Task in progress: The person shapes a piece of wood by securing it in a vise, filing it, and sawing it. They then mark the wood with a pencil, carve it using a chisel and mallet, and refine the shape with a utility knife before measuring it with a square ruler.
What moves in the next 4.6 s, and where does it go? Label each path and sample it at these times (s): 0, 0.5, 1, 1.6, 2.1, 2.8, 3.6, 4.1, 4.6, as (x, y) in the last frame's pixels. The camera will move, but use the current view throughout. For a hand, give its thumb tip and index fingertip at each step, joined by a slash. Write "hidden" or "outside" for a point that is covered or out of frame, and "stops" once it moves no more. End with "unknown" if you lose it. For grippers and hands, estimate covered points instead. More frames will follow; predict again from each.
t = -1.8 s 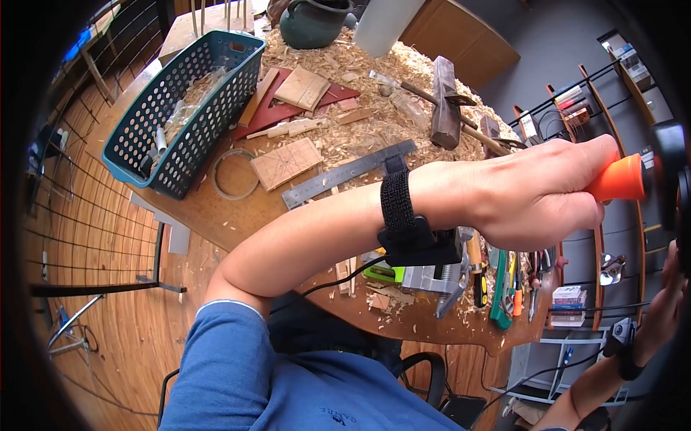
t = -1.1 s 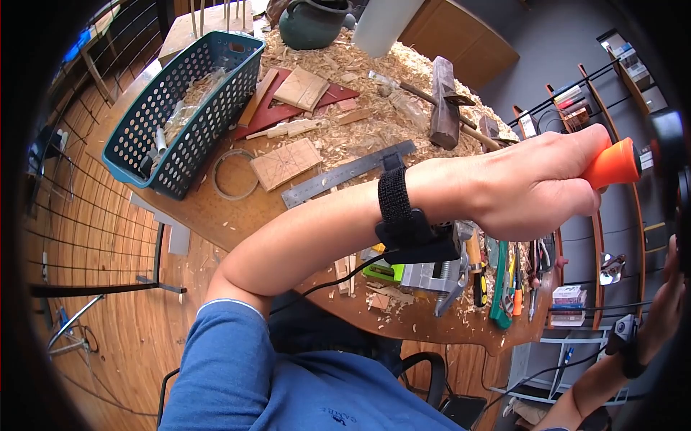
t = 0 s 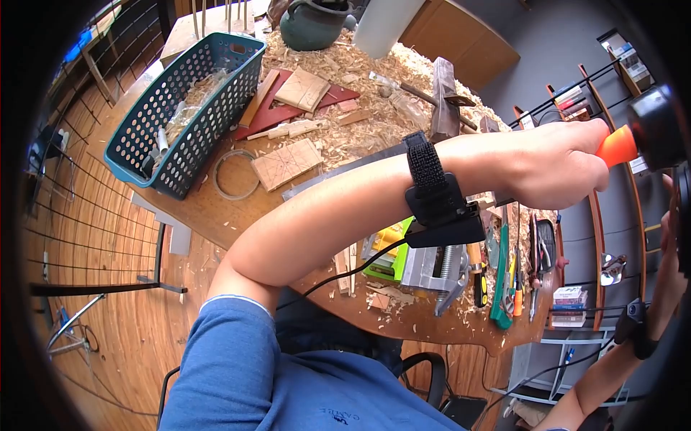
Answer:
orange-handled chisel: (615, 147) (611, 152) (615, 84) (500, 181) (559, 119) (614, 114) (612, 119) (618, 126) (620, 129)
black rubber mallet: (659, 129) (657, 137) (666, 179) (524, 214) (554, 171) (580, 192) (580, 194) (580, 197) (581, 200)
left hand: (600, 183)/(587, 175) (594, 186)/(584, 175) (602, 150)/(585, 133) (493, 203)/(504, 183) (571, 139)/(555, 135) (631, 147)/(612, 164) (628, 152)/(606, 167) (634, 160)/(614, 175) (634, 164)/(610, 179)
right hand: (678, 184)/(667, 187) (673, 196)/(662, 200) (659, 240)/(654, 220) (532, 253)/(528, 254) (547, 220)/(538, 217) (567, 229)/(557, 223) (568, 232)/(557, 225) (567, 234)/(557, 227) (569, 239)/(559, 231)

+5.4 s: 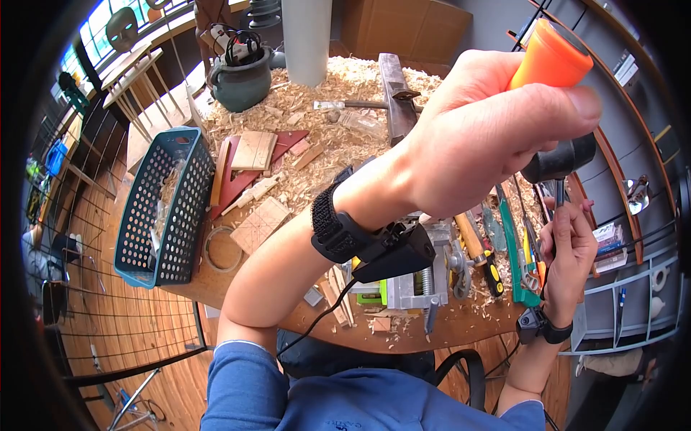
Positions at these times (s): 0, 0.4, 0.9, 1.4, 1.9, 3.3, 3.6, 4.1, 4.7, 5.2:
orange-handled chisel: (548, 62) (551, 65) (559, 74) (562, 79) (554, 85) (452, 33) (473, 41) (505, 60) (529, 73) (514, 71)
black rubber mallet: (560, 161) (561, 161) (562, 166) (562, 168) (562, 169) (576, 110) (595, 5) (549, 4) (593, 37) (578, 31)
left hand: (602, 104)/(557, 150) (593, 110)/(558, 148) (599, 119)/(575, 154) (598, 127)/(581, 155) (591, 130)/(576, 156) (492, 50)/(488, 103) (501, 89)/(498, 114) (524, 113)/(522, 116) (543, 122)/(540, 130) (530, 123)/(527, 129)
right hand: (558, 210)/(546, 203) (559, 210)/(546, 201) (560, 211)/(546, 201) (560, 212)/(546, 204) (561, 212)/(547, 204) (594, 185)/(585, 167) unknown

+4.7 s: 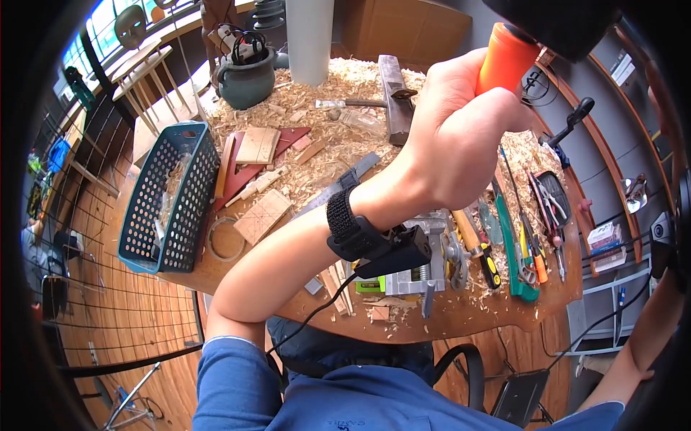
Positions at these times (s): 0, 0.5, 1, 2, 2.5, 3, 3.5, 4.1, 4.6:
orange-handled chisel: (505, 61) (492, 61) (490, 67) (512, 82) (431, 155) (422, 156) (427, 148) (452, 204) (455, 135)
black rubber mallet: (559, 24) (547, 21) (527, 25) (539, 69) (535, 77) (522, 77) (487, 79) (507, 79) (543, 109)
left hand: (519, 103)/(518, 111) (508, 105)/(507, 110) (503, 108)/(504, 113) (519, 100)/(493, 101) (436, 188)/(449, 177) (436, 192)/(443, 175) (437, 170)/(435, 163) (445, 201)/(451, 193) (469, 154)/(462, 146)

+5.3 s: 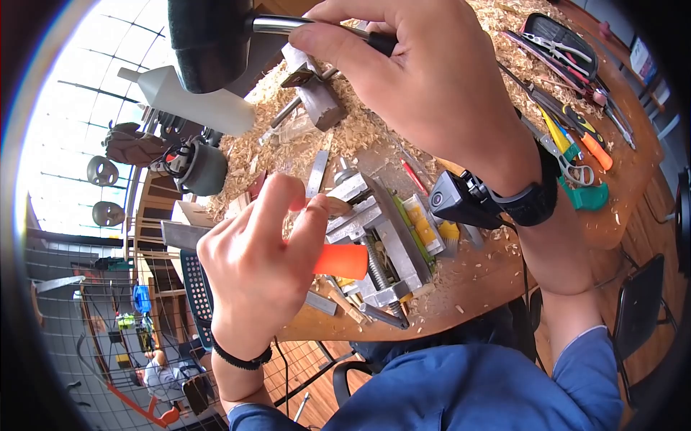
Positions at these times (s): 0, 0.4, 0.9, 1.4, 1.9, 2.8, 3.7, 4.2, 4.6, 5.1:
orange-handled chisel: (335, 261) (336, 271) (141, 281) (101, 120) (225, 28) (220, 64) (196, 50) (204, 69) (209, 53) (188, 63)
black rubber mallet: (212, 41) (205, 38) (219, 61) (268, 4) outside hidden hidden hidden hidden hidden
left hand: (308, 218)/(307, 219) (314, 239)/(314, 229) (166, 237)/(174, 218) (52, 204)/(166, 28) outside (161, 24)/outside (201, 30)/(214, 14) (217, 55)/(218, 26) (229, 39)/(240, 21) (199, 61)/(216, 34)
right hand: (311, 30)/(325, 38) (306, 22)/(319, 30) (297, 51)/(302, 36) outside outside outside outside unknown

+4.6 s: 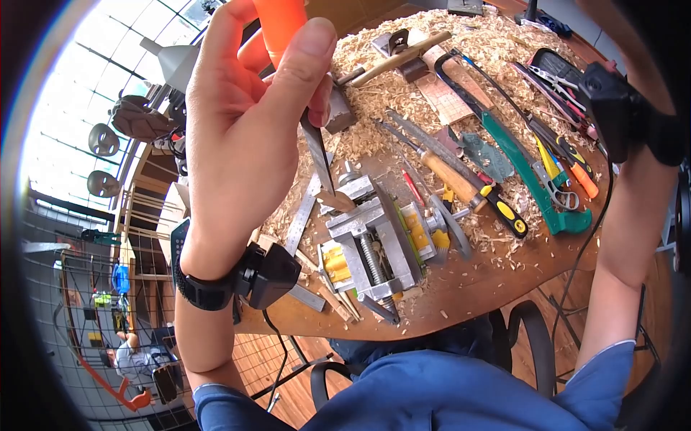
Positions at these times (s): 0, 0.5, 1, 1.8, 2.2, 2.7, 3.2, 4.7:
orange-handled chisel: (283, 38) (260, 41) (229, 43) (267, 83) (223, 33) (282, 52) (284, 53) (152, 166)
left hand: (313, 33)/(311, 18) (278, 42)/(287, 23) (252, 51)/(277, 30) (232, 52)/(308, 19) (183, 63)/outside (269, 64)/outside (246, 54)/outside (109, 157)/(120, 153)

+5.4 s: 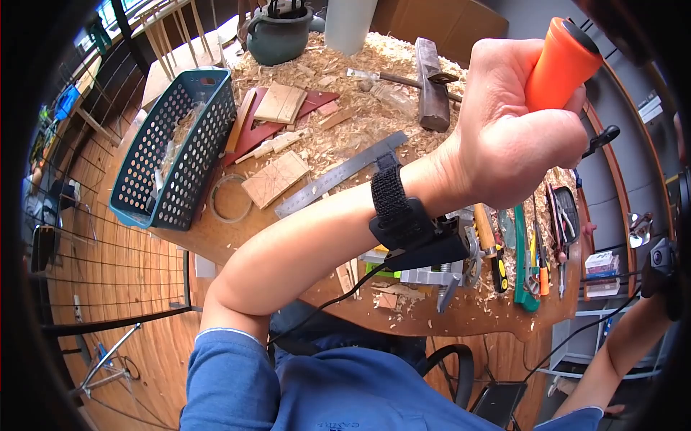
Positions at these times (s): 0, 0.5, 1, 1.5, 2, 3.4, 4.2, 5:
orange-handled chisel: (558, 70) (572, 70) (582, 71) (577, 68) (578, 73) (580, 72) (585, 81) (611, 108)
left hand: (571, 131)/(564, 128) (580, 122)/(571, 130) (585, 121)/(579, 129) (580, 114)/(576, 123) (579, 111)/(575, 124) (573, 111)/(591, 97) (578, 119)/(580, 121) (594, 138)/(589, 139)

